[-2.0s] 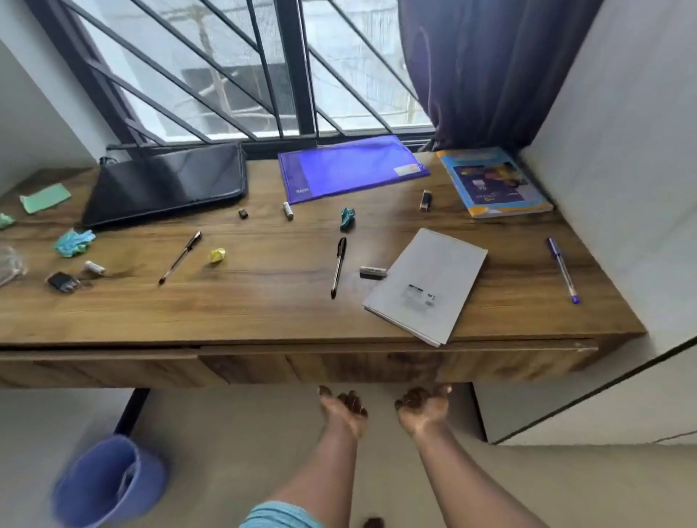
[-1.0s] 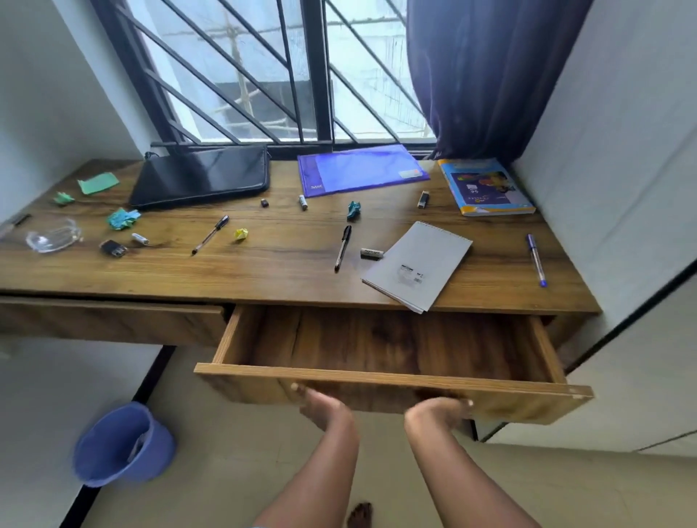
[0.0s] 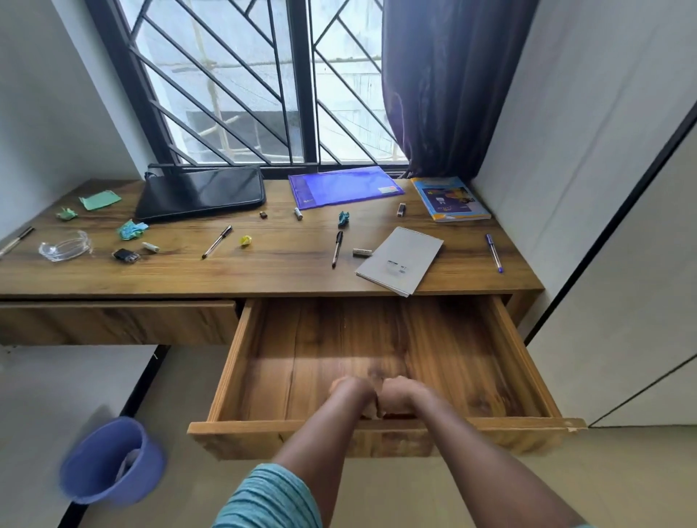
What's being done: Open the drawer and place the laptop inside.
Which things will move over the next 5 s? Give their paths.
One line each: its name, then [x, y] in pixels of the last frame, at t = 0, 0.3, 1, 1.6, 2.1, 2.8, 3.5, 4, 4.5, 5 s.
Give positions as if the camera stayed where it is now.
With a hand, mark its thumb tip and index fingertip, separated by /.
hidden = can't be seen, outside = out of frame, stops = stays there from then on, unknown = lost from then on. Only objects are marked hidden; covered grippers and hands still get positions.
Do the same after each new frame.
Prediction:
wooden desk drawer: [383, 376] [388, 382] [398, 398] stops
black zippered laptop case: [203, 192] [203, 192] [203, 192] [203, 192] [203, 192] [203, 192] [202, 187] [176, 160] [121, 151] [149, 182]

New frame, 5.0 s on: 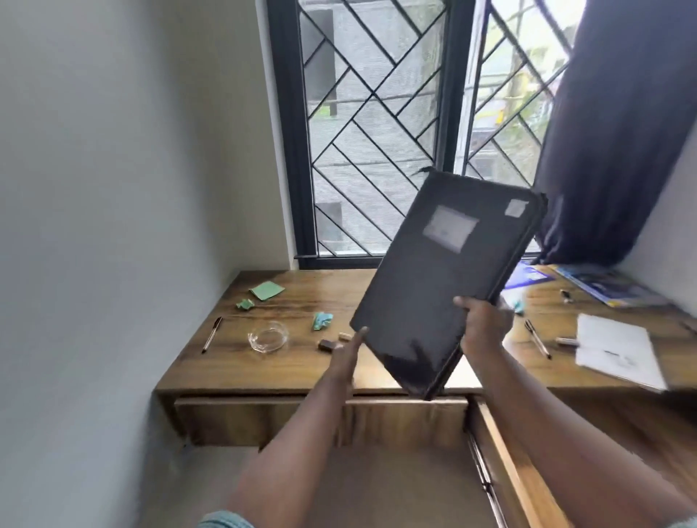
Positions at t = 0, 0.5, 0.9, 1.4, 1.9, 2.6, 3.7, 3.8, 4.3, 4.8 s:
black zippered laptop case: [446, 281] [539, 361] [654, 426] outside [656, 489] [601, 458] stops
left hand: [369, 328]/[361, 338] [476, 374]/[467, 399] [598, 417]/[568, 433] [652, 516]/outside [569, 468]/[545, 490] [543, 452]/[505, 434] outside/[603, 497] outside/[600, 496] [553, 511]/[530, 469] [470, 462]/[454, 423]
right hand: [449, 299]/[463, 292] [561, 385]/[583, 375] outside outside outside outside [652, 522]/[629, 493] [642, 525]/[619, 496] [560, 508]/[553, 473] [477, 451]/[482, 423]

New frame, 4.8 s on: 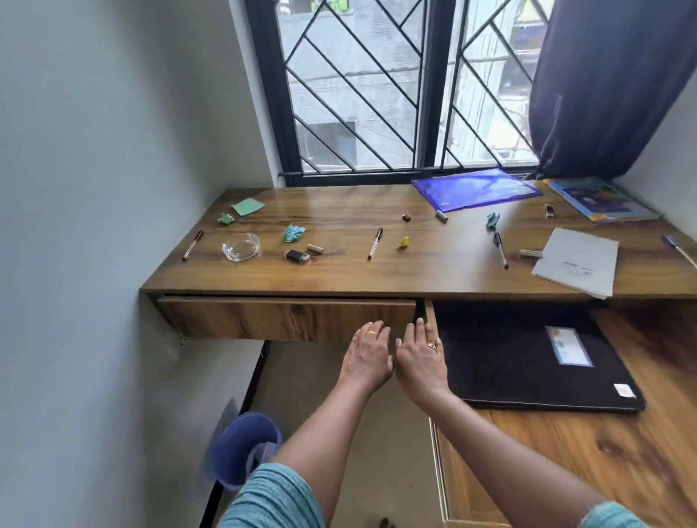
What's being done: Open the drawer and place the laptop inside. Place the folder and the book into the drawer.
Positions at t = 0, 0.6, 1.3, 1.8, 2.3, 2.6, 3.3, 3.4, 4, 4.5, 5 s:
purple plastic folder: [474, 189] [474, 189] [474, 189] [471, 188] [449, 175] [413, 114] [380, 168] [387, 193] [461, 341] [550, 392] [576, 383]
left hand: [392, 348]/[387, 318] [404, 248]/[403, 231] [421, 194]/[424, 192] [432, 186]/[433, 187] [431, 156]/[434, 161] [400, 144]/[398, 141] [308, 203]/[299, 196] [310, 221]/[307, 212] [356, 358]/[354, 348] [441, 389]/[436, 386] [488, 404]/[465, 370]
right hand: [400, 340]/[413, 319] [428, 251]/[435, 236] [448, 200]/[451, 196] [443, 197]/[450, 204] [448, 175]/[449, 168] [460, 97]/[456, 91] [452, 186]/[454, 173] [464, 214]/[465, 201] [572, 396]/[578, 383] [683, 466]/[678, 447] [687, 444]/[691, 432]

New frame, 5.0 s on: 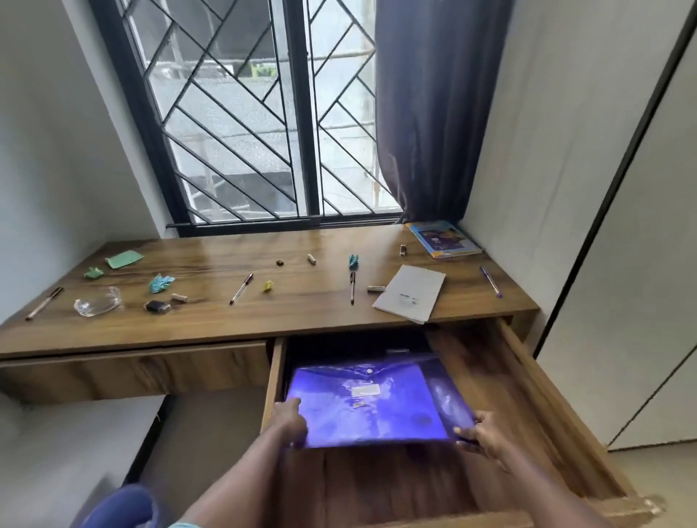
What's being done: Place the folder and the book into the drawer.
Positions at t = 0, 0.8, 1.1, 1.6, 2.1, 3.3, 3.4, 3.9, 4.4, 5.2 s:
purple plastic folder: [376, 402] [352, 388] [339, 395] stops
spiral notepad with black cover and grey back: [411, 293] [411, 293] [411, 293] [412, 291] [429, 284] [455, 318] [458, 323] [468, 372] [467, 383] [465, 374]
left hand: [303, 433]/[296, 403] [323, 417]/[313, 388] [366, 343]/[361, 344] [387, 331]/[387, 338] [413, 325]/[425, 327] [441, 322]/[436, 300] [444, 324]/[436, 307] [456, 376]/[442, 366] [459, 378]/[450, 381] [458, 350]/[456, 344]
right hand: [457, 444]/[460, 432] [428, 415]/[432, 377] [422, 362]/[430, 341] [427, 333]/[422, 327] [442, 303]/[438, 292] [489, 331]/[493, 322] [486, 343]/[496, 328] [496, 394]/[510, 375] [496, 418]/[499, 367] [495, 365]/[492, 354]

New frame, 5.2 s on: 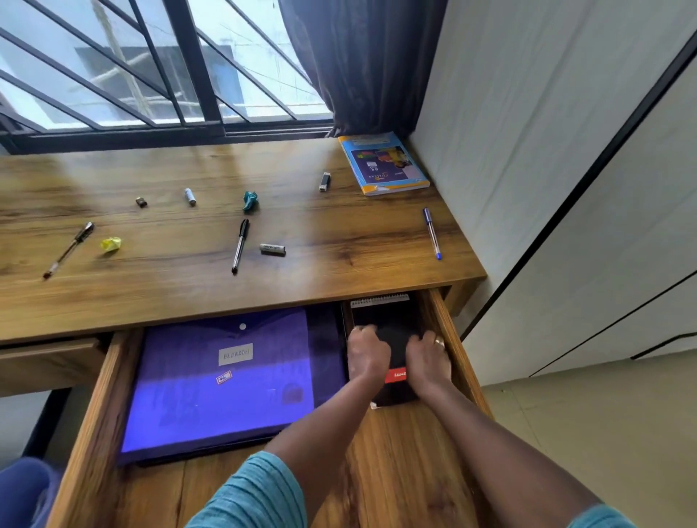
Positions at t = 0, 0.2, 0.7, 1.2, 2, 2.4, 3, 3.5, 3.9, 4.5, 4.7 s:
colourful book with orange and blue cover: [382, 164] [382, 164] [382, 164] [389, 160] [343, 162] [299, 289] [343, 462] [363, 466] [394, 464] [389, 446] [389, 446]
left hand: [371, 342]/[373, 328] [367, 274]/[379, 262] [368, 185]/[369, 189] [380, 168]/[377, 179] [320, 135]/[281, 123] [212, 281]/[181, 272] [255, 501]/[259, 520] [280, 511]/[278, 494] [311, 505]/[303, 484] [301, 465]/[299, 458] [288, 382]/[289, 387]
right hand: [417, 357]/[417, 339] [418, 280]/[413, 282] [382, 197]/[396, 174] [386, 191]/[393, 172] [384, 173]/[386, 165] [365, 294]/[359, 278] [401, 454]/[408, 432] [437, 456]/[446, 427] [422, 473]/[430, 427] [428, 462]/[425, 454] [413, 378]/[415, 380]

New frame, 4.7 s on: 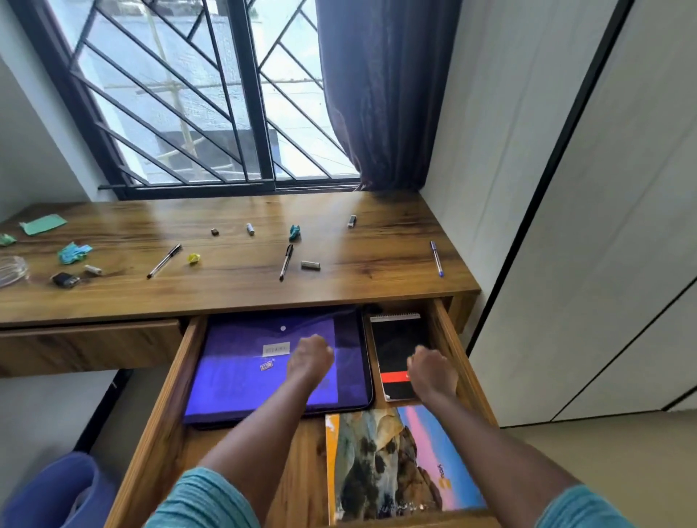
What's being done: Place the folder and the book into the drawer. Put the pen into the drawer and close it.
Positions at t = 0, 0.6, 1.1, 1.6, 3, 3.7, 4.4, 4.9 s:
blue-capped pen: hidden [433, 243] [422, 248] [351, 317] [285, 469] [285, 469] hidden hidden
black-capped pen: [285, 261] [289, 253] [290, 260] [287, 328] [268, 457] [268, 457] hidden hidden
left hand: [319, 349]/[319, 357] [287, 260]/[282, 261] [291, 267]/[287, 275] [289, 353]/[291, 354] [248, 465]/[244, 468] [68, 412]/[78, 415] outside/[3, 330] outside
right hand: [416, 353]/[418, 358] [428, 263]/[434, 251] [428, 259]/[428, 261] [366, 337]/[361, 331] [302, 440]/[298, 442] [110, 399]/[118, 398] [86, 308]/[93, 304] [150, 252]/[160, 252]

